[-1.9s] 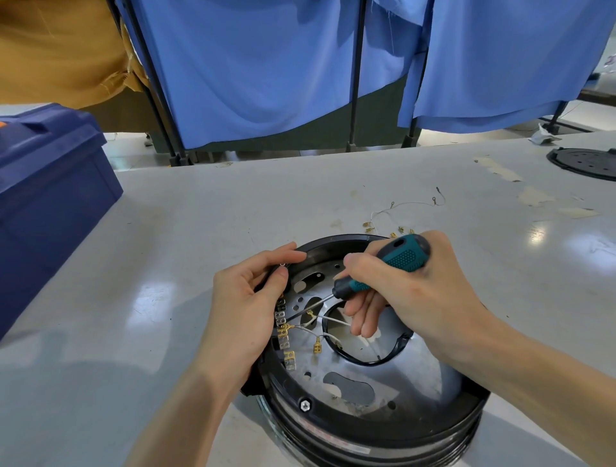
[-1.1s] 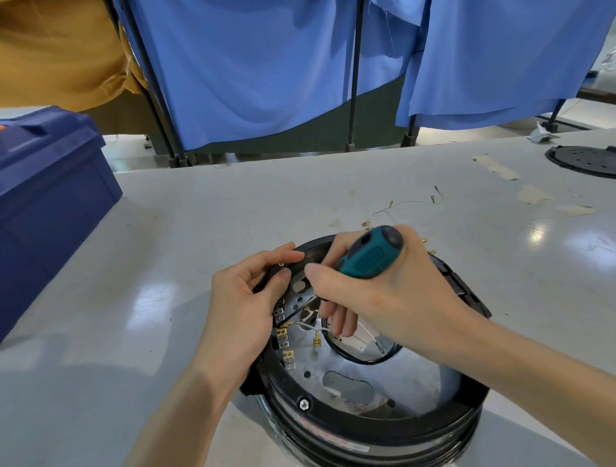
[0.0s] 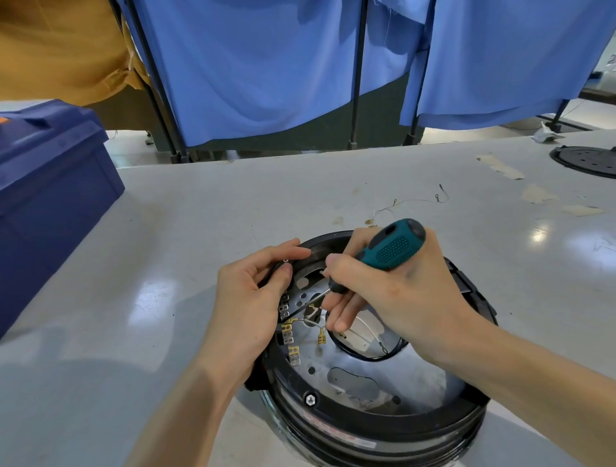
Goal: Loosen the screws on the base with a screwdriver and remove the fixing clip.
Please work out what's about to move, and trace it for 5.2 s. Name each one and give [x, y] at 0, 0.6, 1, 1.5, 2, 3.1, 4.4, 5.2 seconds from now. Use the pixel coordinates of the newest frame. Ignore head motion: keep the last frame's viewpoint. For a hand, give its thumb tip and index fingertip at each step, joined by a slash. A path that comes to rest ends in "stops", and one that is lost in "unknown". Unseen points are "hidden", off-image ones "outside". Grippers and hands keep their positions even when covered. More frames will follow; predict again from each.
teal-handled screwdriver: [368, 261] [366, 270] [350, 262] [341, 270] [384, 247] [317, 298] [322, 286] [307, 279]
white wire with brass terminals: [318, 324] [318, 324] [318, 324] [318, 324] [318, 324] [321, 336] [332, 330] [339, 323]
right hand: [323, 264]/[332, 283] [320, 267]/[337, 291] [309, 265]/[331, 290] [301, 269]/[338, 296] [338, 252]/[361, 280] [296, 326]/[304, 321] [307, 327]/[310, 326] [313, 314]/[315, 320]

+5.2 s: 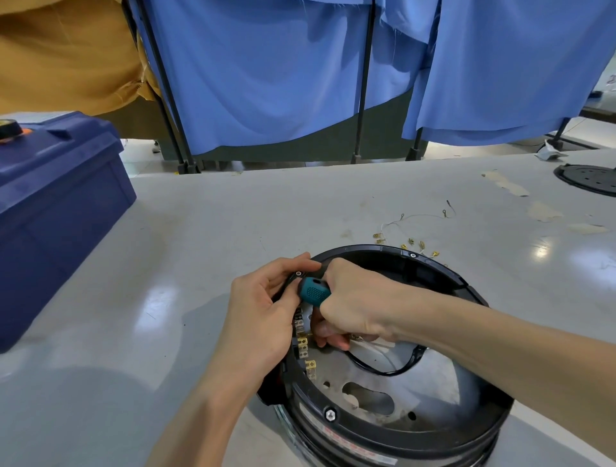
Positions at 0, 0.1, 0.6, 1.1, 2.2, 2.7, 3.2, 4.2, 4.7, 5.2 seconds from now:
teal-handled screwdriver: [319, 293] [322, 298] [344, 312] [394, 287] [448, 204] [506, 185] [535, 129] [475, 204] [515, 218] [501, 250]
round black appliance base: [387, 358] [389, 359] [380, 361] [383, 350] [398, 352] [400, 345] [400, 345] [389, 335] [388, 340] [389, 344]
white wire with brass terminals: [352, 338] [358, 344] [345, 353] [372, 325] [385, 272] [398, 203] [410, 206] [432, 222] [441, 237] [441, 237]
left hand: [301, 282]/[325, 270] [302, 284]/[326, 271] [299, 282]/[318, 266] [300, 276]/[324, 267] [340, 266]/[346, 251] [381, 234]/[371, 209] [331, 227]/[355, 230] [337, 248]/[355, 231] [336, 248]/[349, 230] [326, 246]/[329, 239]
right hand: [324, 328]/[327, 334] [327, 329]/[329, 336] [356, 339]/[355, 342] [369, 321]/[373, 332] [351, 266]/[350, 266] [358, 219]/[349, 229] [381, 228]/[383, 240] [424, 229]/[425, 230] [462, 216]/[467, 218] [461, 229]/[474, 250]

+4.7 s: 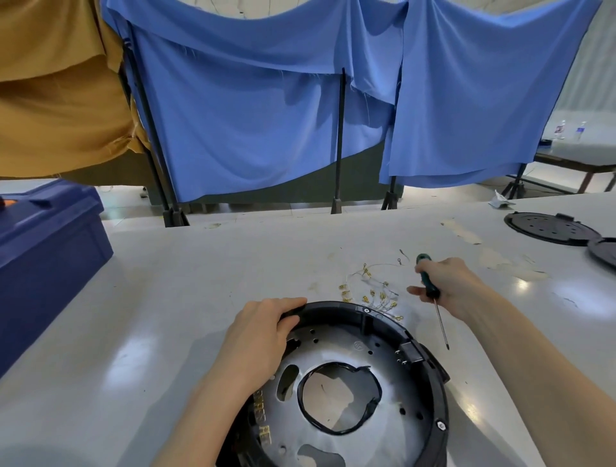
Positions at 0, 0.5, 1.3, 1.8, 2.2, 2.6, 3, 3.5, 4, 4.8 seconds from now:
teal-handled screwdriver: [430, 286] [413, 312] stops
round black appliance base: [340, 400] [336, 405] [337, 415] [329, 407] [328, 413] [328, 412] [326, 412] [308, 424] [300, 401] [294, 407]
black power socket: [409, 353] [409, 353] hidden hidden hidden [378, 337] [376, 335] [412, 271] [326, 286] [314, 292]
left hand: [293, 308]/[306, 290] [280, 309]/[284, 301] [272, 341]/[286, 304] [349, 341]/[384, 291] [345, 346]/[381, 302] [354, 340]/[382, 295] [357, 339]/[379, 295] [357, 354]/[374, 304] [275, 321]/[272, 281] [218, 299]/[244, 308]
right hand: [414, 269]/[420, 271] [414, 281]/[426, 301] [400, 362]/[419, 341] [395, 342]/[385, 317] [390, 338]/[374, 313] [393, 329]/[374, 304] [388, 331]/[383, 318] [390, 274]/[397, 281] [321, 277]/[323, 283] [311, 320]/[301, 309]

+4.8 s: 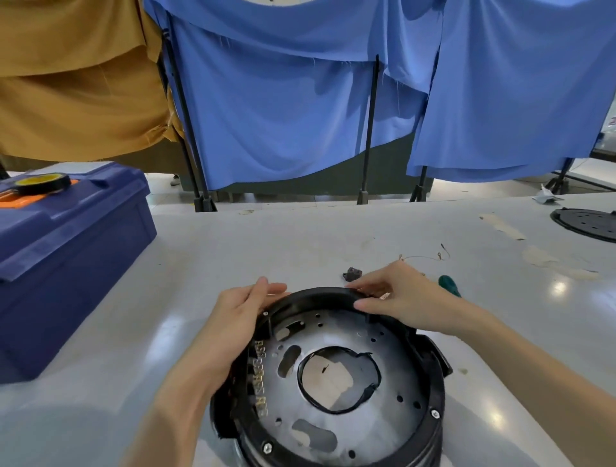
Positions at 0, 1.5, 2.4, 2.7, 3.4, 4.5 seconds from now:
round black appliance base: [337, 385] [371, 409] [370, 414] [369, 415] [373, 408] [368, 412]
black and red rocker switch: [258, 348] [276, 350] [274, 348] [273, 349] [248, 332] [270, 299]
black and red rocker switch: [257, 364] [257, 364] [257, 364] [257, 364] [257, 364] [265, 381]
left hand: [264, 277]/[288, 288] [268, 348]/[281, 343] [261, 354]/[277, 349] [256, 360]/[275, 357] [242, 327]/[245, 331] [258, 378]/[270, 375]
right hand: [352, 304]/[341, 293] [287, 349]/[272, 330] [287, 354]/[275, 330] [290, 353]/[276, 331] [300, 332]/[277, 326] [289, 369]/[292, 368]

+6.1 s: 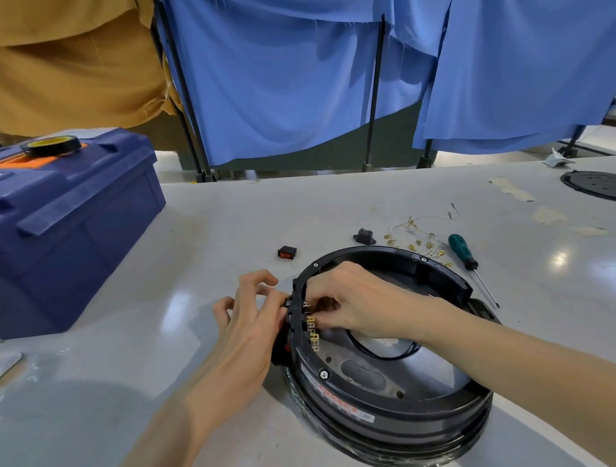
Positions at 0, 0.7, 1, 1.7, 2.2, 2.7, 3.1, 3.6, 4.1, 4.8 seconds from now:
black and red rocker switch: [295, 306] [295, 306] [294, 307] [292, 305] [291, 306] [287, 312] [285, 311] [284, 312] [279, 314] [273, 312]
left hand: [280, 295]/[285, 283] [278, 298]/[284, 303] [274, 314]/[285, 304] [273, 307]/[278, 309] [275, 302]/[277, 308] [270, 316]/[281, 313] [275, 316]/[273, 322] [271, 312]/[275, 319] [271, 318]/[280, 319] [269, 314]/[273, 321]
right hand: [309, 312]/[316, 313] [320, 302]/[326, 308] [313, 310]/[322, 315] [309, 308]/[318, 311] [309, 304]/[319, 307] [301, 312]/[307, 316] [310, 310]/[322, 314] [305, 309]/[312, 316] [298, 320]/[310, 325] [304, 318]/[305, 322]

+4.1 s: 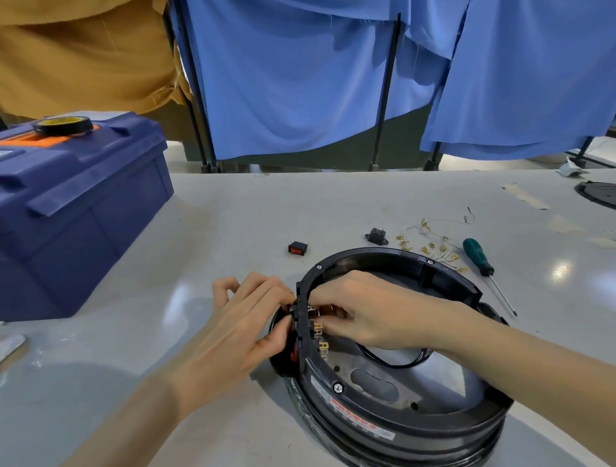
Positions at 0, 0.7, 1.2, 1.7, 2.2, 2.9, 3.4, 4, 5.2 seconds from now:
round black appliance base: [398, 358] [401, 360] [414, 354] [417, 342] [423, 352] stops
black and red rocker switch: [295, 310] [290, 308] [264, 270] [293, 254] stops
black and red rocker switch: [305, 331] [305, 331] [305, 331] [305, 331] [322, 321] [320, 314] [318, 311] [319, 310] [314, 306]
left hand: [286, 314]/[294, 316] [285, 310]/[286, 317] [258, 276]/[262, 277] [271, 256]/[291, 233] [316, 327]/[317, 323] [314, 318]/[318, 325] [313, 313]/[319, 319] stops
right hand: [313, 318]/[325, 324] [318, 316]/[319, 320] [327, 314]/[327, 316] [332, 297]/[336, 300] [341, 324]/[337, 326] [334, 316]/[350, 325] [332, 309]/[347, 320] [336, 311]/[336, 324] [339, 313]/[335, 330]

